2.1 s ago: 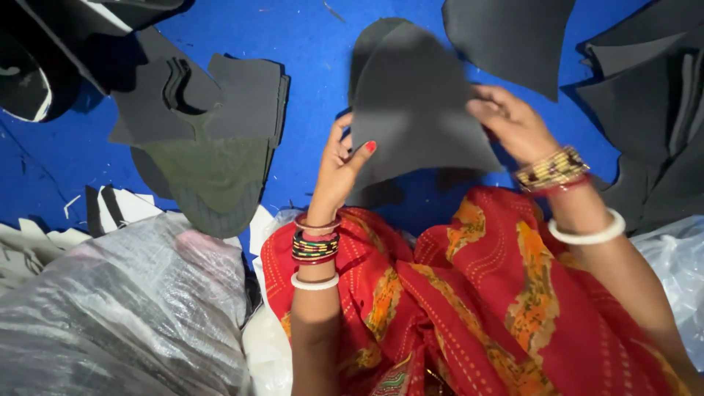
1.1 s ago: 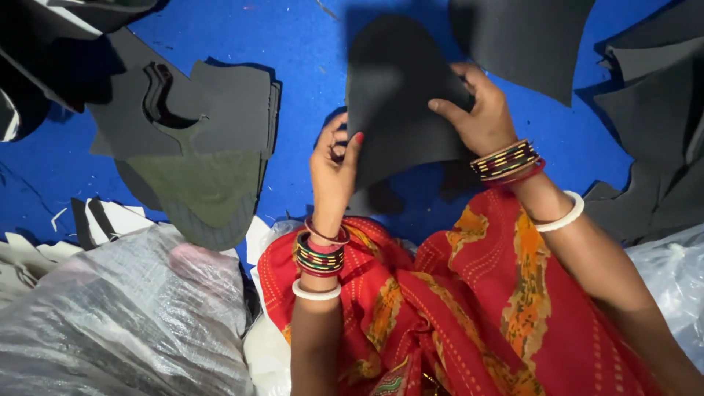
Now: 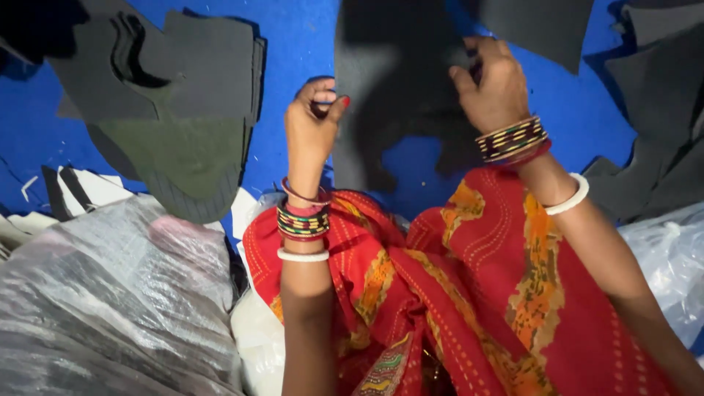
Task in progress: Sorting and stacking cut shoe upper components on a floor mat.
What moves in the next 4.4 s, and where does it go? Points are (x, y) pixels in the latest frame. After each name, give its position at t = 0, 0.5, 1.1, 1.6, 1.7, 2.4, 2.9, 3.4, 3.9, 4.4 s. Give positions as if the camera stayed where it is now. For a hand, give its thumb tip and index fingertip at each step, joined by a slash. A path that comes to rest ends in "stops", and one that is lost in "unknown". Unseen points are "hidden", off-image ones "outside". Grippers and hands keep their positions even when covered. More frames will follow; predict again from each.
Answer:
green and grey shoe upper: (167, 126) (167, 126) (167, 126) (167, 126) (167, 126) (167, 126) (167, 126) (95, 111) (395, 88) (402, 65)
left hand: (344, 98)/(333, 82) (337, 95)/(330, 87) (380, 103)/(366, 52) (400, 95)/(374, 46) (405, 93)/(380, 46) (379, 85)/(353, 35) (327, 117)/(304, 105) (88, 155)/(70, 143) (315, 123)/(303, 119) (320, 98)/(339, 73)
right hand: (453, 69)/(469, 42) (452, 69)/(462, 47) (390, 105)/(393, 56) (402, 98)/(429, 33) (388, 102)/(404, 38) (382, 65)/(386, 15) (385, 76)/(381, 30) (384, 76)/(379, 27) outside (443, 54)/(454, 5)

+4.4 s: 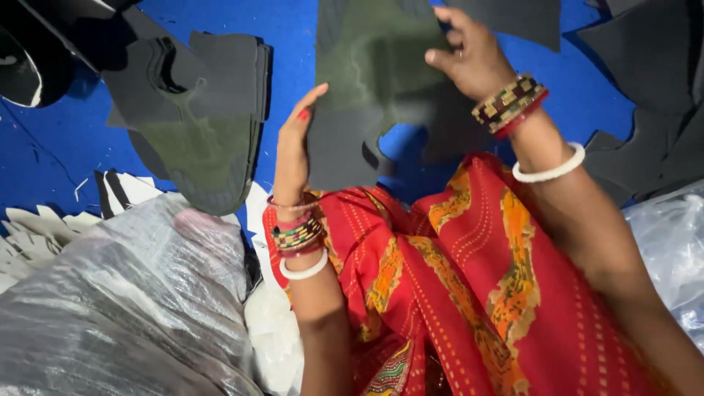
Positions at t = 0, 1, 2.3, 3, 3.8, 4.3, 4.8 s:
green and grey shoe upper: (385, 77) (382, 120) (382, 120) (382, 120) hidden hidden hidden
dark grey toe-shaped fabric piece: (517, 17) hidden (382, 49) stops
left hand: (308, 112)/(325, 88) (352, 103)/(333, 73) (346, 84)/(331, 72) (340, 101)/(333, 95) (440, 102)/(409, 50) (397, 111)/(375, 68) (390, 109)/(362, 59)

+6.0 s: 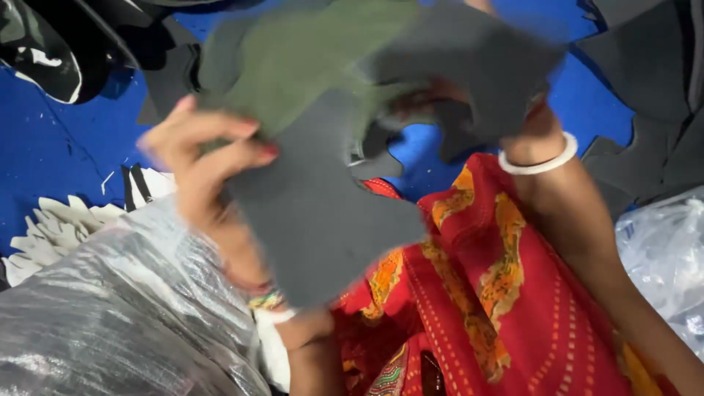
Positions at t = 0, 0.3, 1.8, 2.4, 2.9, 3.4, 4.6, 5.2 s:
green and grey shoe upper: (347, 99) (405, 73) (384, 112) (384, 112) (384, 112) (384, 112) hidden hidden
dark grey toe-shaped fabric piece: (636, 64) (636, 64) (407, 94) (398, 60) (398, 60) (397, 50) stops
left hand: (275, 152)/(267, 148) (336, 127)/(355, 110) (378, 105)/(374, 89) (353, 88)/(345, 72) (350, 90)/(345, 90) (350, 84)/(334, 75) (400, 108)/(373, 68) (407, 118)/(375, 78)
right hand: (399, 45)/(373, 60) (457, 78)/(455, 55) (442, 79)/(458, 42) (424, 49)/(441, 24) (429, 50)/(447, 29) (428, 55)/(440, 27) (405, 95)/(426, 39) (363, 29)/outside

